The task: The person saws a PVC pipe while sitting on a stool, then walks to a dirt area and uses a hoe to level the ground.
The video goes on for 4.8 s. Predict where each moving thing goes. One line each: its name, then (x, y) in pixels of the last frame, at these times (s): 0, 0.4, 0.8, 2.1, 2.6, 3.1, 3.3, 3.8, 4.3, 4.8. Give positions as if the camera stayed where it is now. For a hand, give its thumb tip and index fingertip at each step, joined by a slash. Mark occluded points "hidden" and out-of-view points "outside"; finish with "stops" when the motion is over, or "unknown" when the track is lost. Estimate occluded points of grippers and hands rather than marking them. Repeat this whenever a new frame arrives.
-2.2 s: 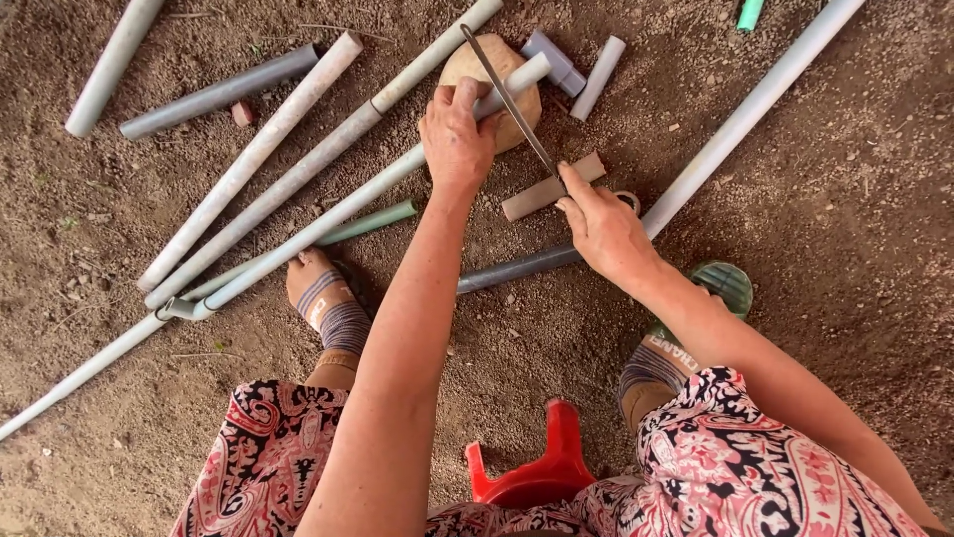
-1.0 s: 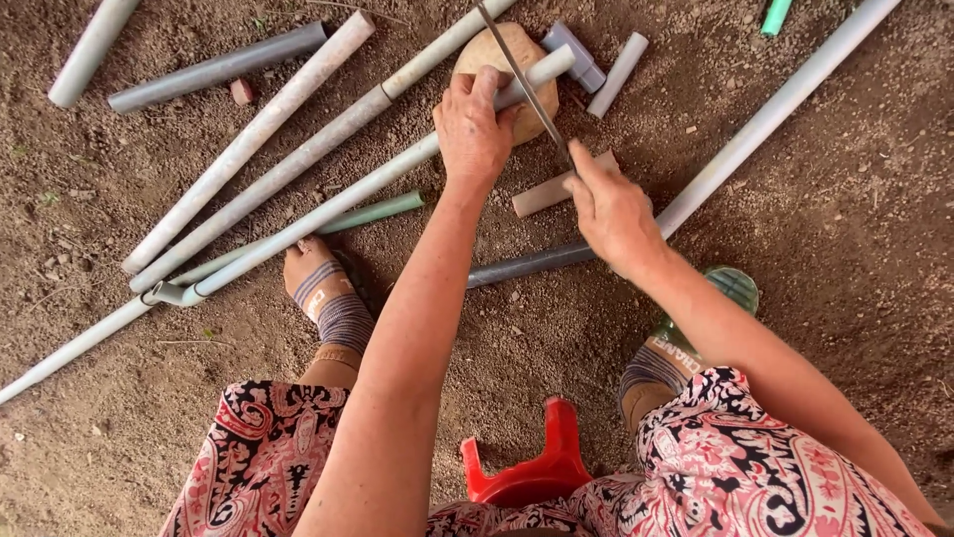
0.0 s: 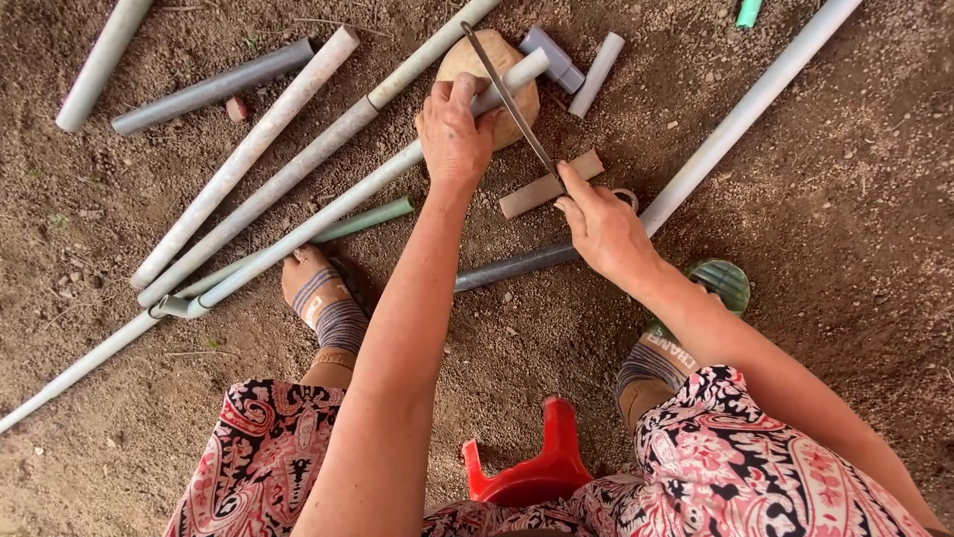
hacksaw: (519, 115) (510, 97) (508, 87) (523, 88) (506, 93) (504, 90) stops
left hand: (492, 116)/(480, 92) (495, 116)/(483, 92) (498, 115)/(485, 90) (510, 108)/(494, 82) (493, 115)/(475, 89) stops
right hand: (558, 208)/(558, 165) (552, 186)/(550, 146) (550, 172)/(549, 129) (559, 181)/(560, 137) (546, 173)/(546, 133) stops

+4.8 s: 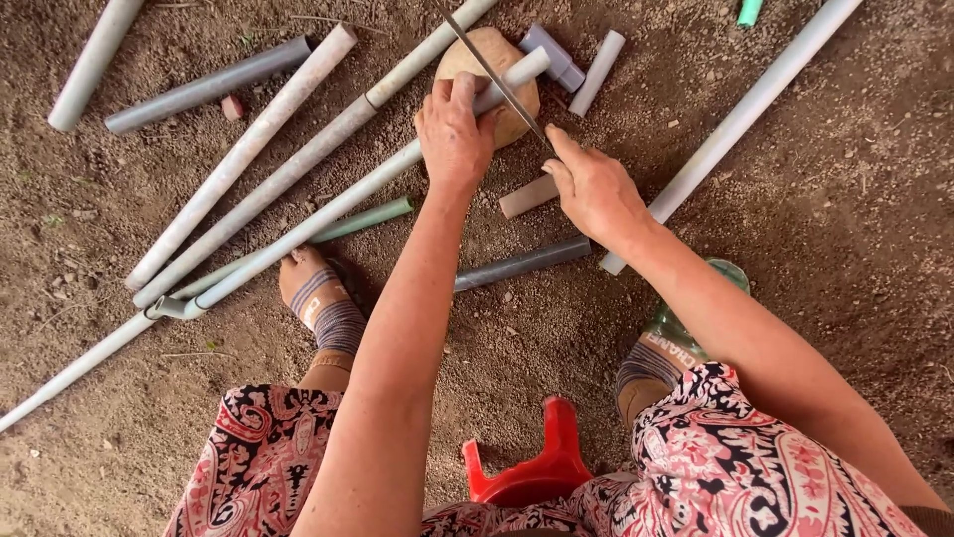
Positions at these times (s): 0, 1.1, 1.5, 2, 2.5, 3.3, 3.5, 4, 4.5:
hacksaw: (501, 85) (508, 77) (504, 81) (501, 84) (501, 87) (524, 115) (503, 86) (505, 91) (545, 155)
left hand: (494, 114)/(473, 89) (502, 108)/(486, 88) (499, 113)/(481, 91) (489, 114)/(473, 90) (494, 110)/(472, 90) (489, 113)/(471, 90) (497, 110)/(473, 91) (498, 114)/(475, 92) (472, 124)/(474, 100)
right hand: (544, 168)/(545, 127) (557, 166)/(555, 124) (549, 158)/(549, 119) (545, 163)/(547, 126) (544, 163)/(544, 126) (581, 202)/(570, 161) (557, 171)/(548, 133) (554, 171)/(550, 135) (598, 232)/(590, 197)

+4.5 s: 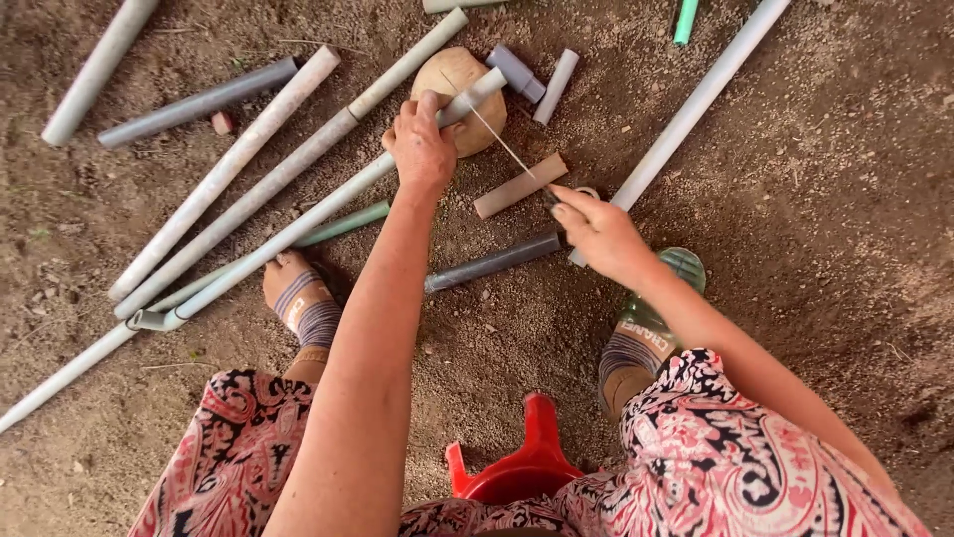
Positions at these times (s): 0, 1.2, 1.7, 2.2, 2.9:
long pale blue PVC pipe with elbow: (335, 201) hidden hidden hidden (178, 328)
hacksaw: (508, 149) hidden hidden hidden (415, 115)
left hand: (445, 131)/(446, 108) (55, 155)/(0, 130) unknown
right hand: (557, 216)/(550, 188) (428, 250)/(372, 161) unknown

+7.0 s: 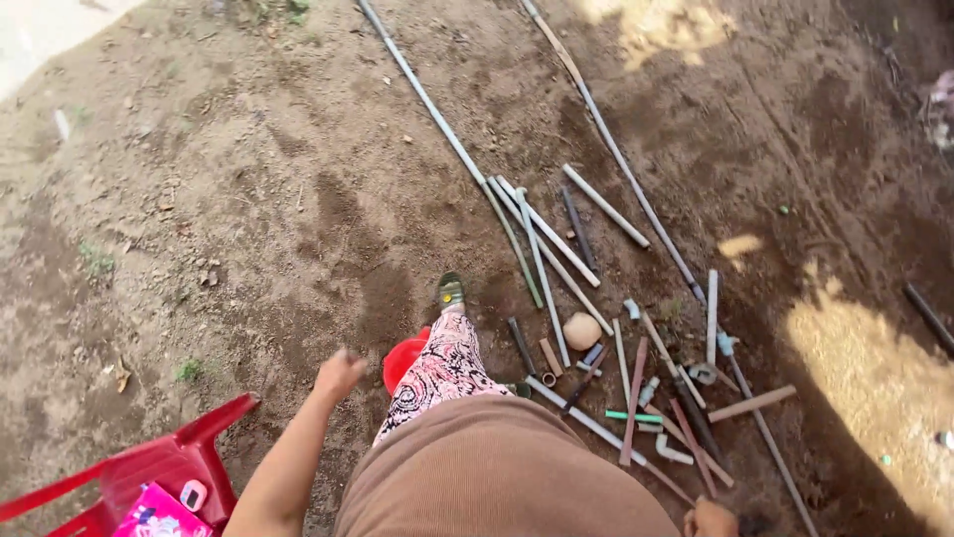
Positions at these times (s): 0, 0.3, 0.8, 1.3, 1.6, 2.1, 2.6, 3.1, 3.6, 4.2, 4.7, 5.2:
left hand: (372, 366)/(361, 364) (353, 380)/(345, 383) (294, 306)/(290, 311) (289, 320)/(292, 330) (315, 288)/(318, 297) (409, 325)/(412, 336) (381, 312)/(383, 324) (360, 330)/(364, 340) (300, 306)/(299, 321) (333, 280)/(338, 293) (265, 342)/(282, 346) outside
right hand: (701, 501)/(695, 515) (611, 305)/(615, 306) (575, 228)/(581, 234) (561, 191)/(574, 200) (531, 106)/(540, 114) (445, 69)/(451, 77) (432, 103)/(437, 101) (438, 80)/(446, 78) (509, 104)/(520, 110) outside (86, 178)/(94, 178) outside

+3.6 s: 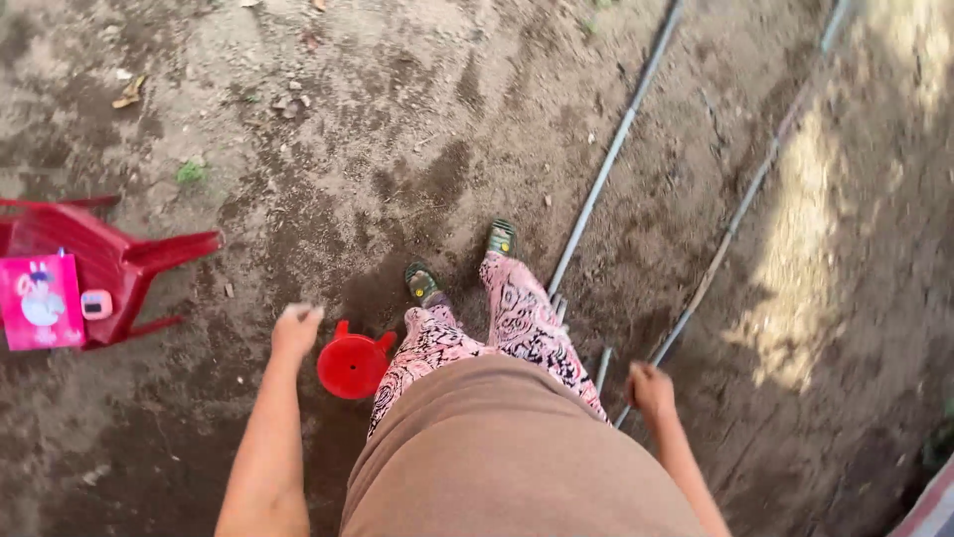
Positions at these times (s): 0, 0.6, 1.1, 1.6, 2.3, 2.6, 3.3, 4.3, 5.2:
left hand: (324, 310)/(310, 307) (369, 343)/(361, 341) (268, 297)/(277, 302) outside outside outside outside outside outside
right hand: (629, 366)/(630, 371) (709, 75)/(701, 88) (275, 24)/(282, 21) outside outside outside outside outside outside

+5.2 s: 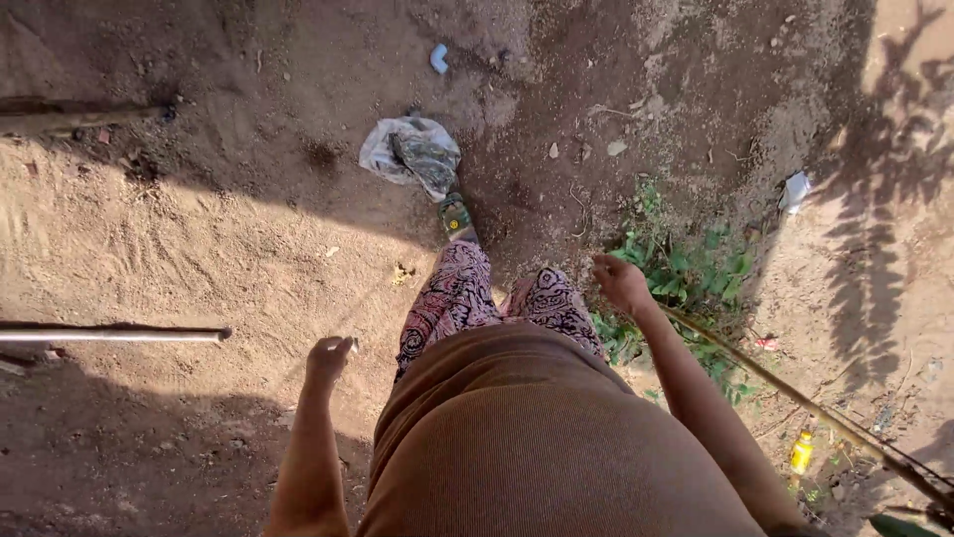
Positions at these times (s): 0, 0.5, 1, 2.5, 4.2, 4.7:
hoe with long wooden handle: hidden outside outside outside outside (574, 44)
left hand: (354, 341)/(343, 341) (402, 47)/(395, 49) outside outside outside outside
right hand: (594, 267)/(594, 260) (730, 195)/(726, 207) outside outside unknown

